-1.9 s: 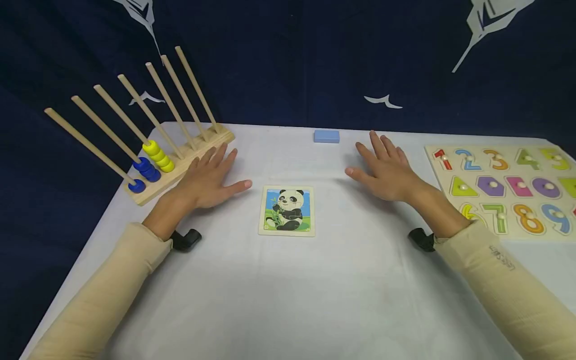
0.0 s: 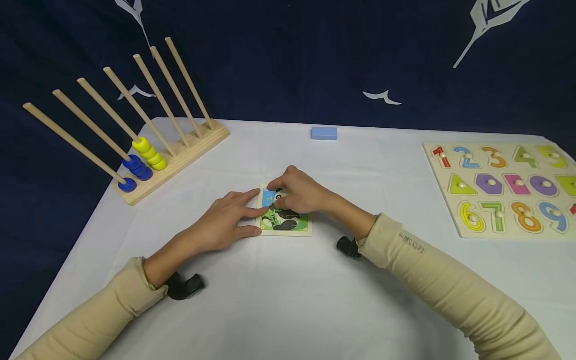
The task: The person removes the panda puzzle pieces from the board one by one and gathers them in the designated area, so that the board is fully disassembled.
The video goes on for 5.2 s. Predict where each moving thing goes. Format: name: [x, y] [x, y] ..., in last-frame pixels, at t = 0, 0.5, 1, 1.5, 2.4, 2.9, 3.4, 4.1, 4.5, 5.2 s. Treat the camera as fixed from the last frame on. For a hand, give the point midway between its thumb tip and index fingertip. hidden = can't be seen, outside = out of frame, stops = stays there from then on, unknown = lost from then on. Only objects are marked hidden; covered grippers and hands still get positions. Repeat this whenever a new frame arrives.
blue sky corner puzzle piece: [271, 196] [271, 195] [270, 196] [270, 195] [270, 193] [276, 191] [296, 187] [323, 191] [326, 193] [327, 193]
right hand: [277, 197] [279, 201] [278, 198] [278, 198] [279, 194] [286, 190] [307, 186] [333, 192] stops

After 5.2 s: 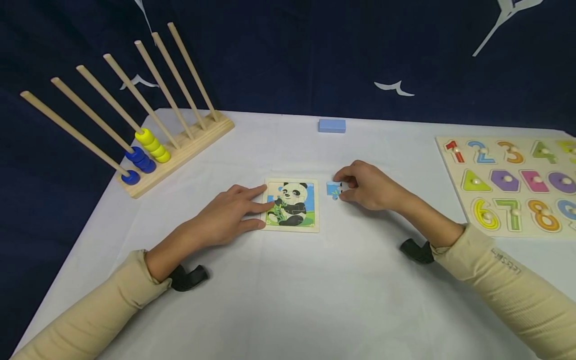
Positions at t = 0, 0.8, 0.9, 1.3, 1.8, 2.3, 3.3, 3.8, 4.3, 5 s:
right hand: [346, 189] [345, 189] [344, 188] [321, 188] [292, 195] [289, 198] [291, 192] [292, 192] [290, 196] [292, 190]

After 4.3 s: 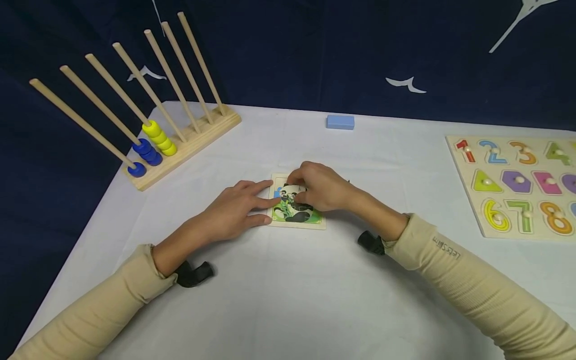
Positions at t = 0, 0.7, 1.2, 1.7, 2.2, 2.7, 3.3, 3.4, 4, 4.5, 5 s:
panda face puzzle piece: [294, 190] [293, 185] [304, 185] [320, 184] [341, 186] [356, 185] [362, 187] [362, 187] [357, 186] hidden hidden
right hand: [298, 193] [300, 187] [312, 184] [331, 181] [351, 182] [368, 184] [371, 187] [370, 187] [357, 186] [329, 193] [319, 196]

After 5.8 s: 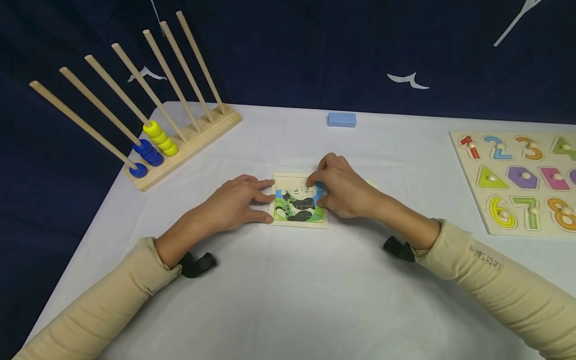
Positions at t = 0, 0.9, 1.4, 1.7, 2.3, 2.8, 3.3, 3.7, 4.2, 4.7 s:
panda ear corner puzzle piece: [317, 187] [316, 183] [316, 183] [317, 182] [321, 187] [334, 189] [355, 184] [375, 186] [388, 188] [386, 188]
right hand: [320, 196] [323, 184] [322, 184] [323, 182] [327, 187] [341, 190] [361, 186] [381, 187] [394, 190] [392, 190]

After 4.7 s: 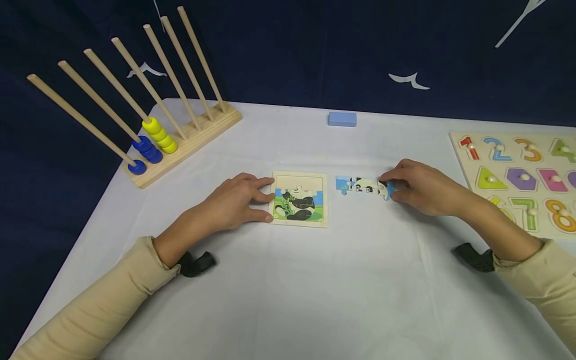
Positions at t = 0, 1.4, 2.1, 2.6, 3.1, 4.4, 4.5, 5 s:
right hand: [392, 190] [343, 188] [295, 196] [292, 199] [293, 197] [287, 197] [288, 195] [293, 194]

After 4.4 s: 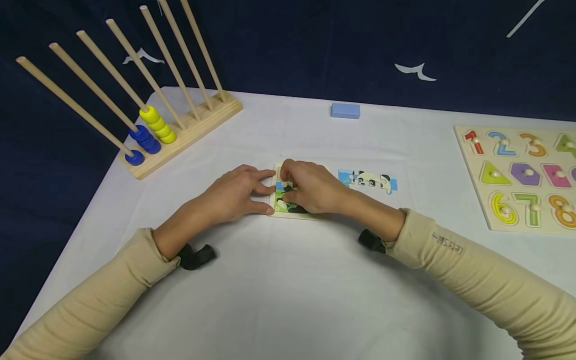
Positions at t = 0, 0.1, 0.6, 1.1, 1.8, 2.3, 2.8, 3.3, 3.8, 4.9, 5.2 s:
panda paw and bamboo puzzle piece: [285, 189] [285, 189] [285, 188] [285, 188] [288, 185] [298, 188] [308, 190] [321, 192] [341, 193] [348, 196] [348, 197]
right hand: [289, 191] [289, 189] [295, 188] [293, 190] [297, 184] [307, 190] [319, 194] [332, 196] [350, 200] [357, 201] [358, 201]

